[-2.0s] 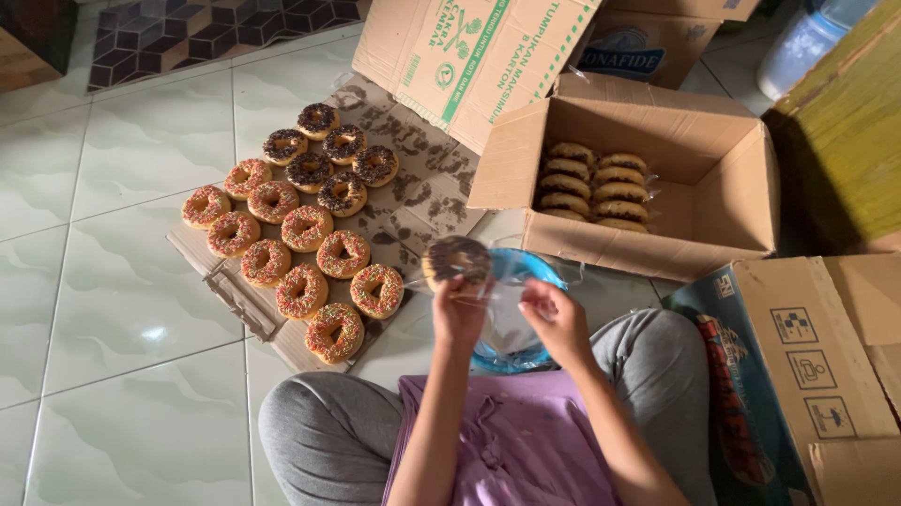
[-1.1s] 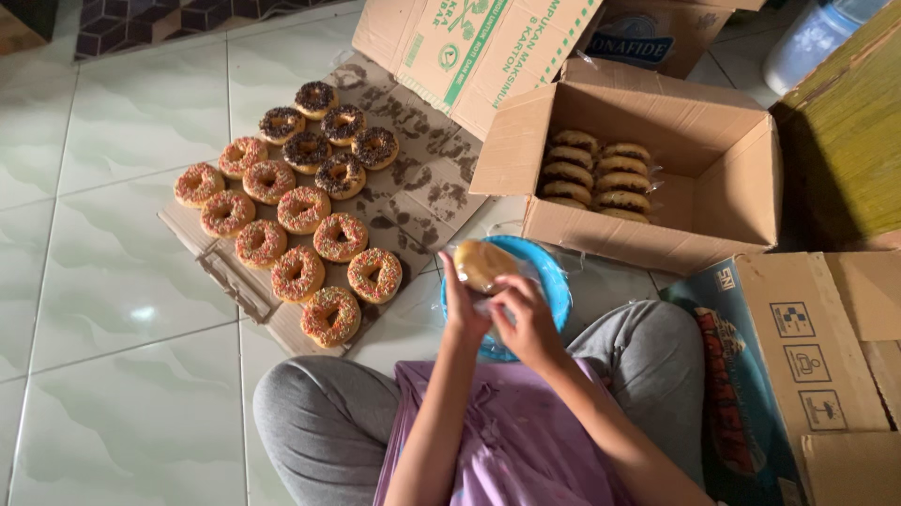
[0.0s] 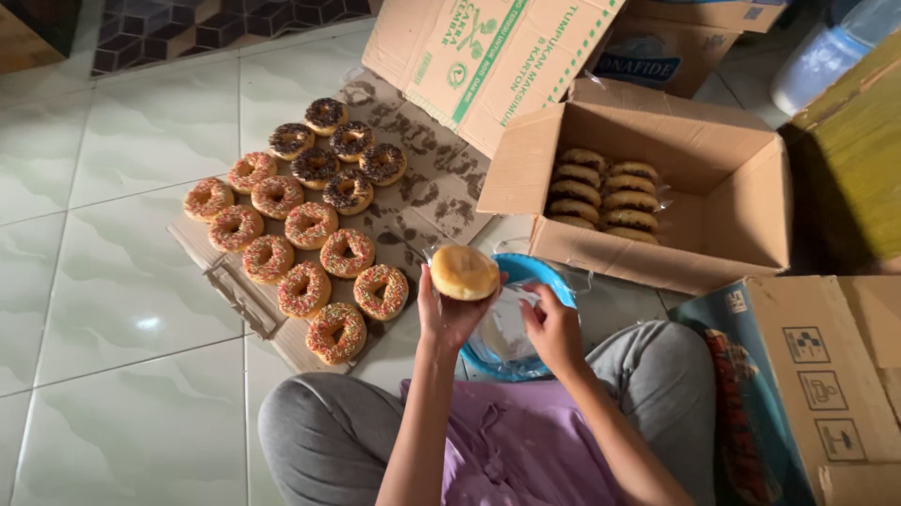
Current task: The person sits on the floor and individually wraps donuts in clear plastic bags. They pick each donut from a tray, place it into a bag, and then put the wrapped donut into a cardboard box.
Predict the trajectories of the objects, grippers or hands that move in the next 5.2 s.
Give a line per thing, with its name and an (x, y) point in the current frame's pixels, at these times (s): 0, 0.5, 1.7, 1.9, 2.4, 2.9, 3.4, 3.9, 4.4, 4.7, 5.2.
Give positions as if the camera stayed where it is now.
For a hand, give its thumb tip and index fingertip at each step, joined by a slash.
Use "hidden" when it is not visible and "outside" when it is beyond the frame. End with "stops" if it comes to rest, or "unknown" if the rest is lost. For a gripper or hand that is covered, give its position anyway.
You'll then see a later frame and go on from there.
chocolate sprinkle donut: (463, 273) (518, 290) (532, 299) (538, 302) (531, 293) (543, 284) (591, 311) (551, 288) (553, 268) (714, 150) (692, 240)
clear plastic bag: (467, 277) (518, 293) (531, 292) (536, 293) (532, 286) (544, 278) (587, 303) (554, 285) (556, 268) (711, 149) (692, 240)
left hand: (423, 265)/(472, 255) (499, 278)/(529, 293) (486, 271)/(498, 266) (496, 262)/(500, 265) (490, 255)/(488, 255) (504, 265)/(495, 272) (557, 310)/(533, 293) (504, 248)/(528, 251) (500, 243)/(515, 247) (523, 273)/(531, 279) (508, 271)/(521, 281)
right hand: (520, 309)/(524, 297) (533, 286)/(539, 283) (570, 273)/(562, 278) (577, 277)/(564, 279) (575, 279)/(561, 273) (592, 269)/(585, 267) (610, 269)/(603, 277) (588, 252)/(584, 256) (551, 291)/(560, 268) (701, 172)/(733, 153) (699, 228)/(703, 213)

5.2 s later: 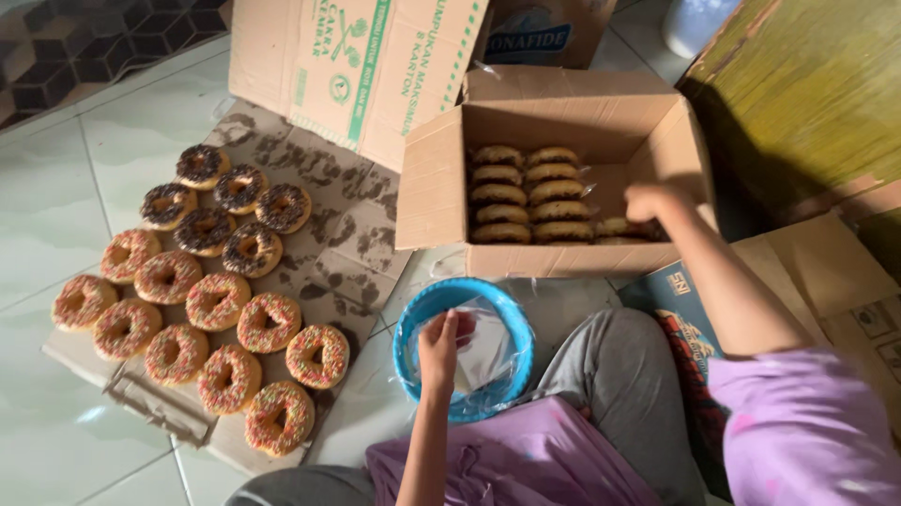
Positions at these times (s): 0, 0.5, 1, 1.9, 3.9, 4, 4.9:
clear plastic bag: hidden hidden (467, 336) (473, 344) (448, 396) (442, 363) (344, 330)
left hand: (450, 311)/(467, 317) (383, 320)/(410, 320) (473, 360)/(458, 335) (472, 354)/(411, 311) (445, 347)/(419, 345) (415, 345)/(437, 323) (299, 329)/(331, 307)
right hand: (627, 214)/(627, 197) (473, 347)/(478, 344) (539, 308)/(539, 300) (501, 333)/(507, 329) (452, 380)/(405, 361) (456, 385)/(419, 351) (334, 379)/(326, 330)

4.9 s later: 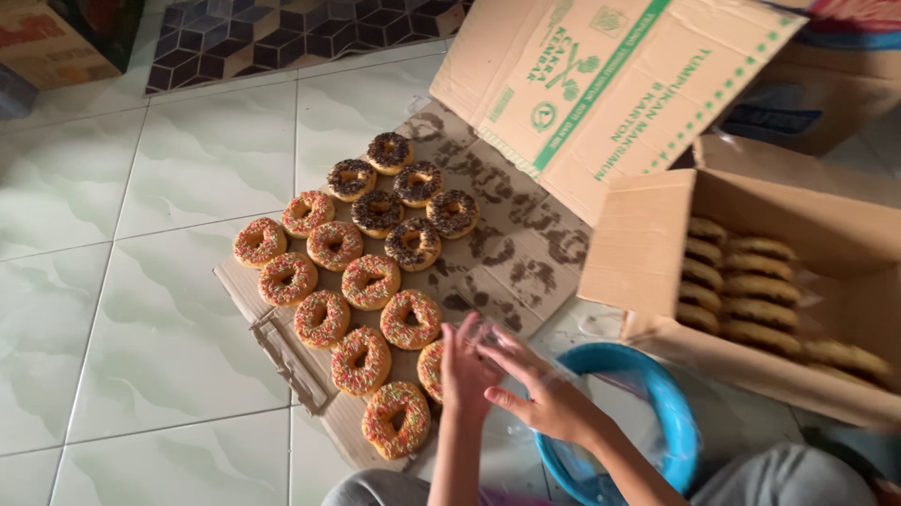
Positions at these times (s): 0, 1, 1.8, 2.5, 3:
clear plastic bag: (496, 347) (434, 334) (448, 321) (556, 378) (637, 424)
chocolate sprinkle donut: (452, 214) (452, 214) (526, 287) (649, 435) (654, 442)
left hand: (446, 329)/(475, 316) (395, 319)/(404, 307) (407, 312)/(426, 299) (517, 377)/(513, 325) (594, 396)/(595, 361)
right hand: (488, 401)/(486, 344) (499, 288)/(501, 292) (532, 303)/(561, 267) (633, 457)/(710, 394) (651, 486)/(742, 427)

